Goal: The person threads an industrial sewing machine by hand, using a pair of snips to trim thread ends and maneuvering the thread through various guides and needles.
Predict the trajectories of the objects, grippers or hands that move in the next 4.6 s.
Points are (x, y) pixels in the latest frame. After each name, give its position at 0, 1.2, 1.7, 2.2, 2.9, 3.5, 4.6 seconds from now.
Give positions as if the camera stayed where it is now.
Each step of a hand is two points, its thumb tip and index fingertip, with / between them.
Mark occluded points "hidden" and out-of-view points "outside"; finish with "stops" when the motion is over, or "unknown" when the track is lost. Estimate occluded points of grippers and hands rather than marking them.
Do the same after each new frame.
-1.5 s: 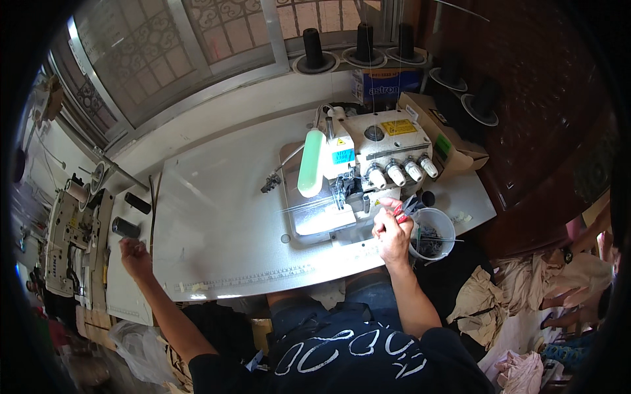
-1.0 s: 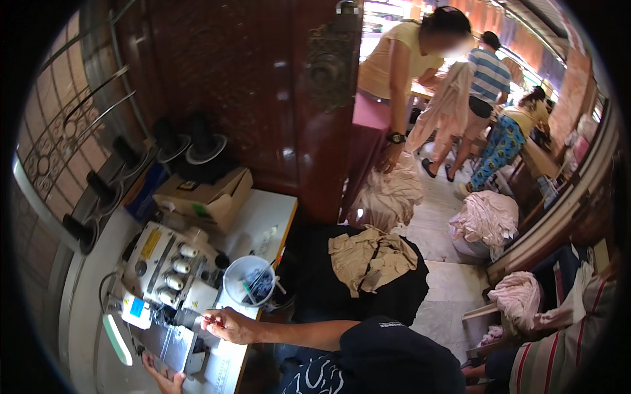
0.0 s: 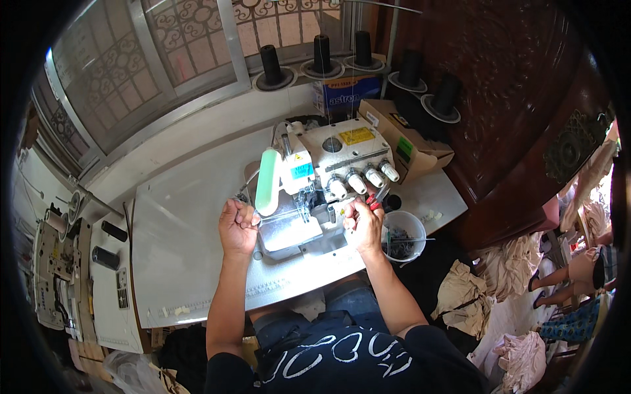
red-handled thread snips: (378, 198) (375, 228) (355, 235) (346, 240) (257, 245) (254, 242) (366, 299)
dark sewing thread: (280, 216) (237, 225) (225, 237) (255, 224) (251, 235) hidden hidden
left hand: (226, 200)/(237, 208) (137, 236)/(143, 238) (168, 270)/(165, 271) (256, 241)/(246, 212) (235, 244)/(235, 246) (206, 246)/(206, 246) (334, 260)/(340, 242)
right hand: (358, 198)/(357, 188) (354, 229)/(352, 221) (336, 237)/(332, 232) (336, 244)/(336, 234) (258, 252)/(270, 243) (253, 246)/(269, 241) (355, 309)/(363, 295)

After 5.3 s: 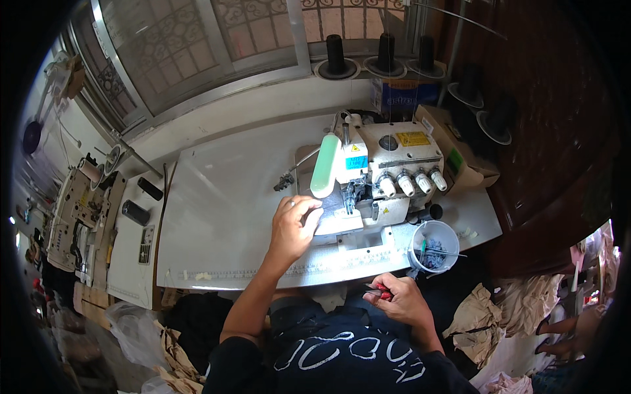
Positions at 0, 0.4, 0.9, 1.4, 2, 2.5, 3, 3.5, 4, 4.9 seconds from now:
red-handled thread snips: (382, 292) (383, 288) (383, 285) (383, 283) (382, 185) (379, 181) stops
dark sewing thread: hidden hidden hidden hidden (355, 196) (348, 196) (326, 211) (330, 215) (343, 207) (337, 209)
left hand: (317, 212)/(317, 205) (343, 199)/(340, 192) (337, 198)/(336, 196) (336, 197)/(340, 194) (346, 201)/(352, 191) (343, 202)/(345, 198) (283, 264)/(285, 263) (243, 305)/(237, 301) (342, 213)/(343, 210) (253, 332)/(254, 336)
right hand: (365, 299)/(377, 288) (370, 292)/(380, 286) (371, 289)/(382, 284) (372, 287)/(381, 281) (384, 190)/(396, 183) (381, 186)/(393, 183) stops

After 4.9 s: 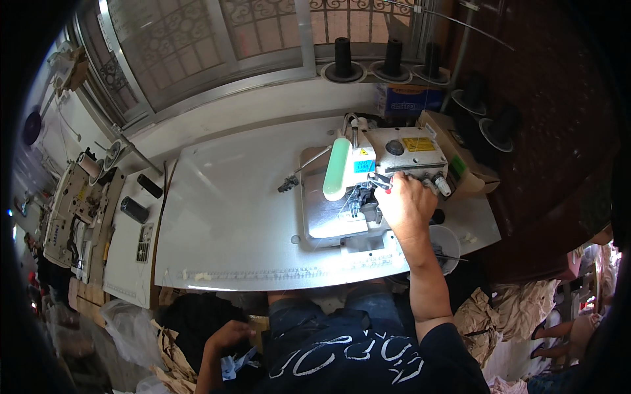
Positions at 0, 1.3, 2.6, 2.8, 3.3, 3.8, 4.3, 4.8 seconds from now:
red-handled thread snips: (382, 183) (378, 223) (394, 253) (451, 279) (516, 278) (488, 249) (410, 234) (440, 285)
dark sewing thread: (339, 212) hidden (387, 240) (411, 291) (482, 267) (445, 261) (399, 252) (422, 270)
left hand: (253, 333)/(253, 337) (248, 350)/(245, 349) (376, 250)/(383, 243) (377, 232)/(376, 230) (370, 230)/(374, 226) (388, 236)/(388, 235) (390, 274)/(401, 276) (410, 266)/(424, 254)
right hand: (383, 189)/(398, 183) (358, 226)/(353, 226) (384, 259)/(376, 258) (432, 282)/(432, 284) (507, 274)/(509, 272) (483, 253)/(490, 245) (396, 235)/(392, 235) (428, 284)/(426, 284)

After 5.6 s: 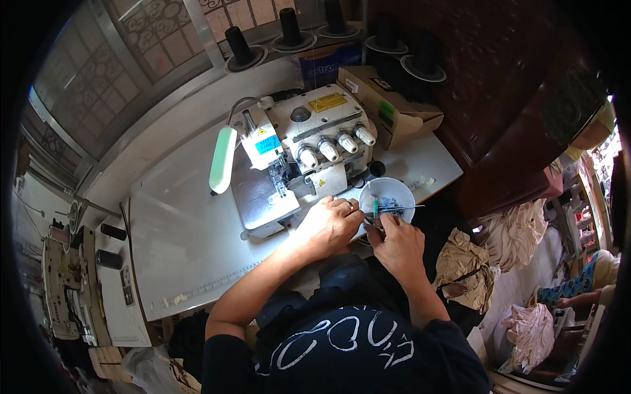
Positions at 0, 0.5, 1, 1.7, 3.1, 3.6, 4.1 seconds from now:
red-handled thread snips: (373, 223) (442, 195) (414, 166) stops
long metal tweezers: (400, 208) (400, 208) (400, 208) (401, 202) (297, 216) (295, 208) (281, 217)
dark sewing thread: (365, 216) (316, 207) (266, 198) (269, 202) (270, 197) (272, 201) (270, 204)
left hand: (355, 226)/(357, 221) (337, 226)/(338, 223) (261, 206)/(261, 204) (263, 203)/(265, 205) (264, 199)/(269, 197) (266, 205)/(271, 202) (262, 208)/(267, 202)
right hand: (369, 227)/(381, 225) (432, 195)/(437, 193) (417, 168)/(419, 159) (422, 187)/(423, 184) (305, 227)/(299, 224) (297, 222)/(292, 222) (282, 224)/(279, 227)

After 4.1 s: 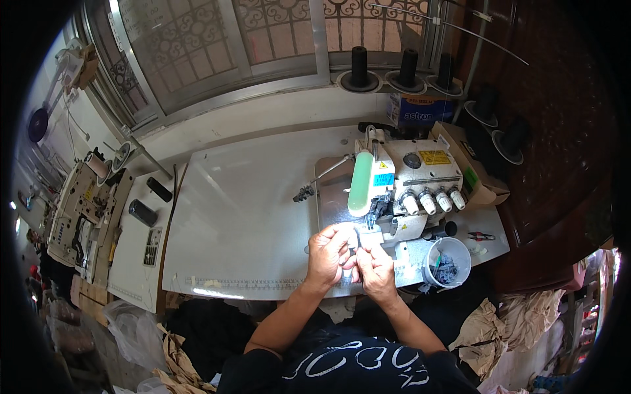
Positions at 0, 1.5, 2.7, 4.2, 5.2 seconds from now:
long metal tweezers: (359, 245) (370, 250) (374, 234) stops
left hand: (347, 231)/(352, 227) (352, 232)/(356, 223) (355, 213)/(353, 195) (331, 214)/(333, 195) (333, 217)/(333, 198)
right hand: (360, 252)/(353, 253) (371, 256)/(365, 258) (370, 256)/(374, 243) stops

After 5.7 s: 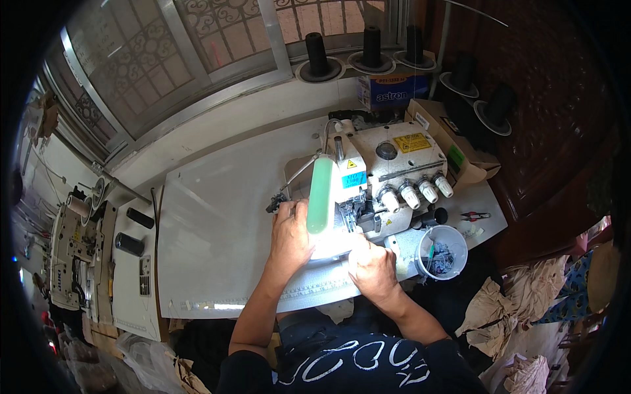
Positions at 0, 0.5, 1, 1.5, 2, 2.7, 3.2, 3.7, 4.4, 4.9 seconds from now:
long metal tweezers: (357, 231) (357, 232) (358, 236) (372, 261) (384, 276) (380, 274) (365, 246) (359, 232) stops
left hand: (315, 223)/(309, 202) (308, 219)/(309, 200) (307, 220)/(304, 202) (330, 244)/(333, 227) (339, 246)/(342, 236) (338, 243)/(340, 235) (316, 219)/(318, 204) (334, 210)/(329, 193) (334, 214)/(339, 205) (337, 218)/(340, 209)
right hand: (355, 251)/(355, 244) (356, 251)/(357, 245) (359, 251)/(355, 245) (365, 254)/(356, 254) (367, 257)/(357, 256) (367, 258)/(356, 257) (369, 249)/(360, 249) (358, 254)/(356, 245) stops

